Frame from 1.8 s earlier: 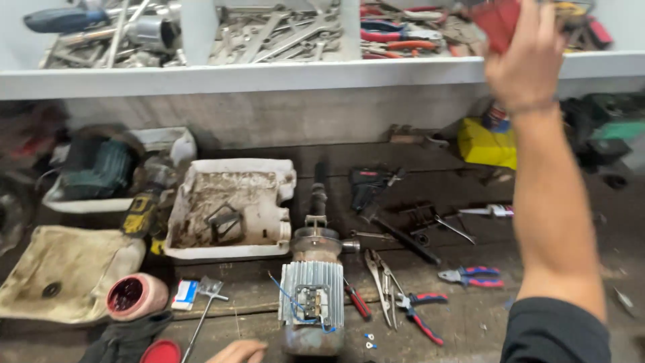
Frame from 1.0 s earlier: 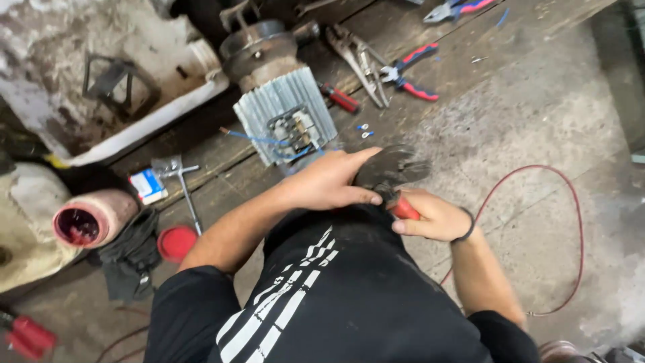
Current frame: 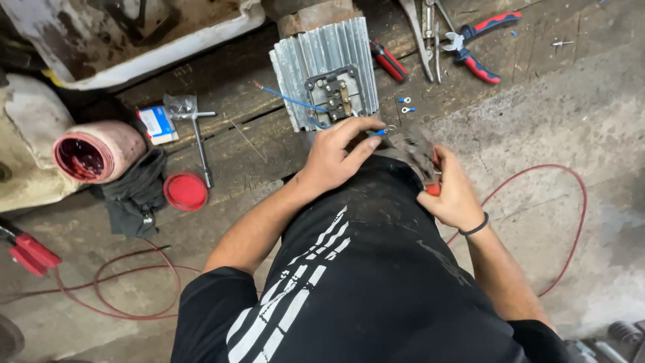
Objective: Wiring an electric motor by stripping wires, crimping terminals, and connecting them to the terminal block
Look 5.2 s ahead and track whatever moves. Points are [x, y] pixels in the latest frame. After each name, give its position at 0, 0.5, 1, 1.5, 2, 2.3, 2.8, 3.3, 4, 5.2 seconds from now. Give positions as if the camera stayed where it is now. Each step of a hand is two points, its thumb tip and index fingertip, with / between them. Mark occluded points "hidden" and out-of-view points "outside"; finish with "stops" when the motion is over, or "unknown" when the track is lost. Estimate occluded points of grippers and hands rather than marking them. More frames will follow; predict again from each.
red-handled crimping tool: [421, 161] [417, 159] [416, 158] [413, 157] [418, 155] [415, 154] [413, 155] [414, 148] [467, 181] [414, 156]
left hand: [379, 140]/[383, 124] [379, 139]/[385, 134] [378, 139]/[384, 135] [378, 141]/[383, 137] [405, 171]/[406, 125] [399, 171]/[398, 127] [397, 162]/[392, 120] [399, 163]/[394, 121] [411, 202]/[420, 148] [376, 143]/[380, 133]
right hand: [423, 193]/[435, 145] [419, 189]/[433, 143] [422, 183]/[436, 142] [424, 173]/[430, 147] [430, 171]/[430, 143] [428, 162]/[437, 142] [424, 159]/[434, 156] [431, 163]/[432, 151] [462, 199]/[467, 169] [412, 178]/[420, 129]

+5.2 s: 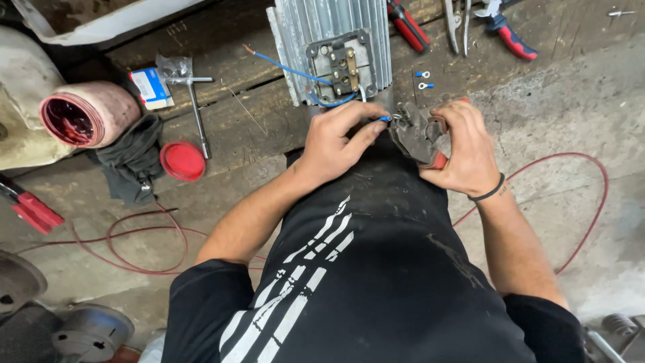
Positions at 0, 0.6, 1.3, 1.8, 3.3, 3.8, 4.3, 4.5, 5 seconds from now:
red-handled crimping tool: [425, 139] [423, 137] [422, 142] [423, 138] [430, 123] [465, 116] [587, 3] [560, 1] [545, 5]
blue wire with ring terminal: [377, 119] [380, 122] [365, 113] [368, 112] [368, 103] [368, 125] [357, 102] [345, 99] [332, 100]
left hand: [382, 124]/[387, 113] [381, 123]/[386, 118] [399, 162]/[402, 102] [398, 162]/[401, 110] [392, 154]/[394, 105] [382, 132]/[390, 117] [373, 120]/[386, 109] [337, 104]/[333, 92] [320, 94]/[324, 78]
right hand: [421, 163]/[434, 109] [424, 155]/[438, 110] [443, 154]/[440, 122] [428, 142]/[448, 117] [444, 125]/[464, 123] [475, 111]/[483, 88] [582, 49]/[608, 8] [548, 38]/outside [392, 75]/[390, 56]

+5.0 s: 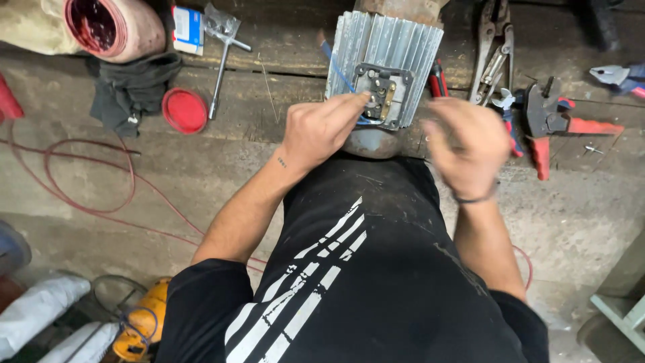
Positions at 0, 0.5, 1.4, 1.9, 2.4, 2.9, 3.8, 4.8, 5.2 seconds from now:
blue wire with ring terminal: [367, 119] [365, 103] [363, 98] stops
left hand: [360, 110]/[368, 98] [354, 102]/[365, 93] [346, 94]/[353, 96] [355, 99]/[358, 89] [353, 99]/[358, 86] [354, 99]/[357, 91] [363, 89]/[346, 92] [354, 86]/[350, 79] [350, 96]/[346, 88]
right hand: [424, 121]/[429, 105] [368, 100]/[371, 93] [368, 124]/[363, 104] [371, 108]/[365, 89] [365, 110]/[365, 100] [362, 96]/[369, 93] [365, 91]/[372, 84] [362, 89]/[380, 104] [366, 94]/[372, 92]

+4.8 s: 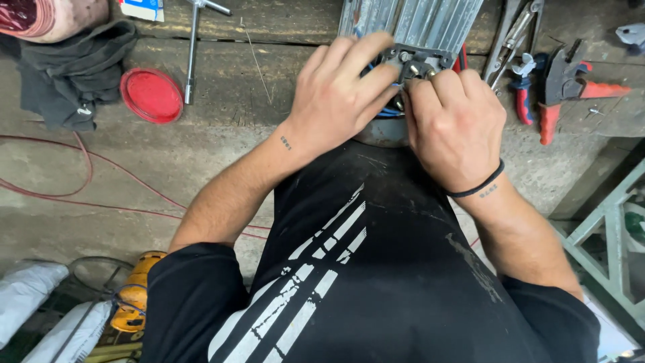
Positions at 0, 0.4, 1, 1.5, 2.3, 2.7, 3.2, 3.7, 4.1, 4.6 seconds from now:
blue wire with ring terminal: [397, 91] [397, 91] [390, 91] [397, 108] [401, 117] [401, 117] [390, 110] [409, 121] stops
blue wire with bare end: hidden hidden hidden hidden hidden [409, 139] [402, 139] [412, 154] [429, 167] [436, 167]
left hand: [397, 83]/[390, 73] [394, 97]/[386, 85] [394, 92]/[387, 79] [402, 90]/[400, 83] [363, 106]/[353, 77] [390, 166]/[394, 155] [395, 167]/[402, 166] [407, 156]/[413, 150] [427, 169]/[428, 161] [431, 172]/[431, 165]
right hand: [405, 85]/[426, 103] [409, 90]/[415, 87] [417, 98]/[417, 84] [498, 114]/[501, 98] [525, 124]/[528, 110] [496, 135]/[494, 124] [393, 110]/[414, 98] [437, 157]/[436, 146] [435, 169]/[429, 164] [440, 174]/[442, 160]

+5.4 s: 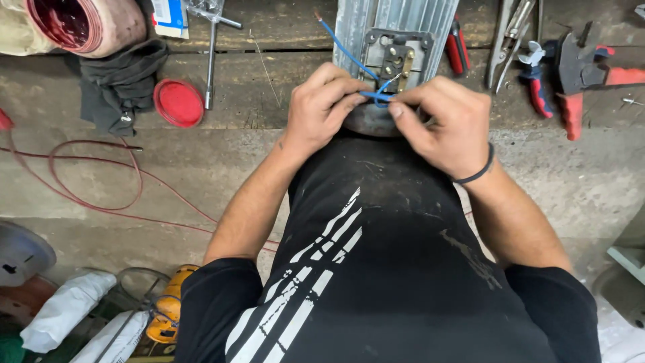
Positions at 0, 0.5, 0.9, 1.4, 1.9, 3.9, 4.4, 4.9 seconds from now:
red and blue side cutters: [538, 73] [538, 73] [538, 73] [538, 73] [538, 73] [541, 65] [598, 96] [428, 134]
blue wire with ring terminal: [388, 86] [401, 105] [377, 100] [406, 86] stops
blue wire with bare end: [377, 96] [387, 77] [373, 70] [372, 84] [379, 84] [422, 137] [423, 122] [424, 117]
left hand: [361, 93]/[369, 84] [377, 78]/[359, 79] [366, 78]/[356, 86] [373, 88]/[369, 80] [365, 83]/[374, 79] [411, 138]/[407, 136] [410, 127]/[407, 123] [411, 123]/[410, 120]
right hand: [392, 101]/[398, 101] [411, 98]/[413, 90] [389, 81]/[387, 74] [391, 98]/[384, 81] [399, 86]/[390, 78] [518, 88]/[580, 36] [573, 105]/[583, 83] [428, 155]/[428, 108]

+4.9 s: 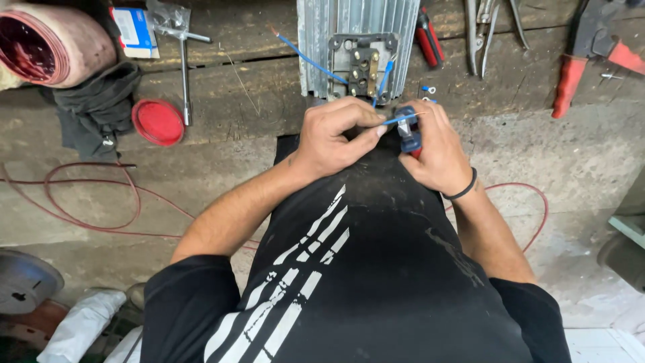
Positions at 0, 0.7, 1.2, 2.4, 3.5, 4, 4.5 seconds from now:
red and blue side cutters: [407, 131] [405, 132] [553, 158] [398, 128] [401, 102] [402, 129] [400, 136]
blue wire with bare end: [395, 120] [397, 127] [385, 132] [381, 127] [380, 122] [383, 125] [393, 130]
right hand: [409, 153]/[403, 107] [402, 149]/[399, 109] [530, 147]/[554, 139] [397, 133]/[395, 104] [398, 77]/[402, 62] [395, 134]/[399, 107] [391, 137]/[404, 121]

